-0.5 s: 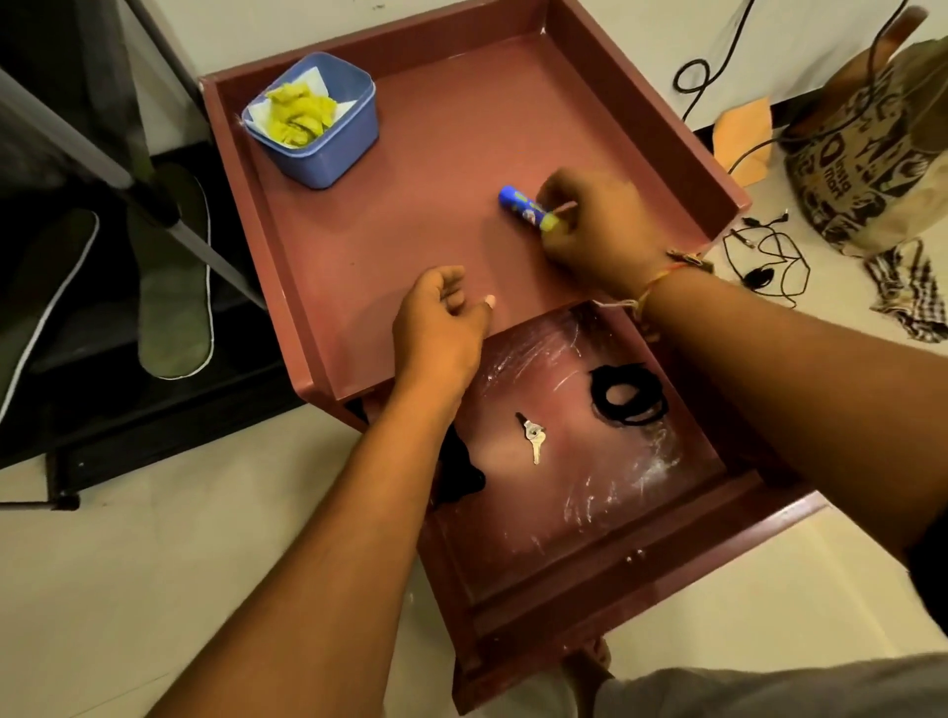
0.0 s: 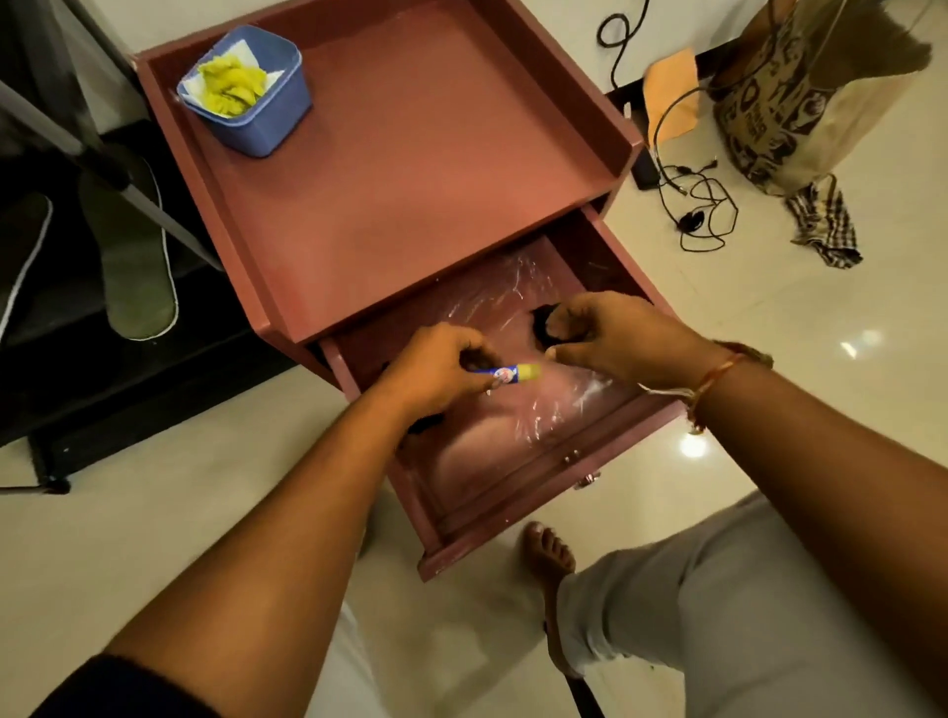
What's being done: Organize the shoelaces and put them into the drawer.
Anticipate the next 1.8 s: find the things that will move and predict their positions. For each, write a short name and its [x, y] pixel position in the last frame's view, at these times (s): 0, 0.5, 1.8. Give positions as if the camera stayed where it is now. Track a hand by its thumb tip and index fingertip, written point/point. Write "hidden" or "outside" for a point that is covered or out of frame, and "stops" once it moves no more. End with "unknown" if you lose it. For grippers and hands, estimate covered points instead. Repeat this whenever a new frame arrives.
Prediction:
blue and yellow glue stick: [508, 375] [488, 425] hidden
reddish-brown drawer: [507, 397] [507, 397] [512, 311]
left hand: [494, 379]/[499, 363] [466, 428]/[475, 416] [413, 366]/[359, 274]
right hand: [545, 351]/[547, 330] [541, 397]/[544, 364] [528, 300]/[490, 235]

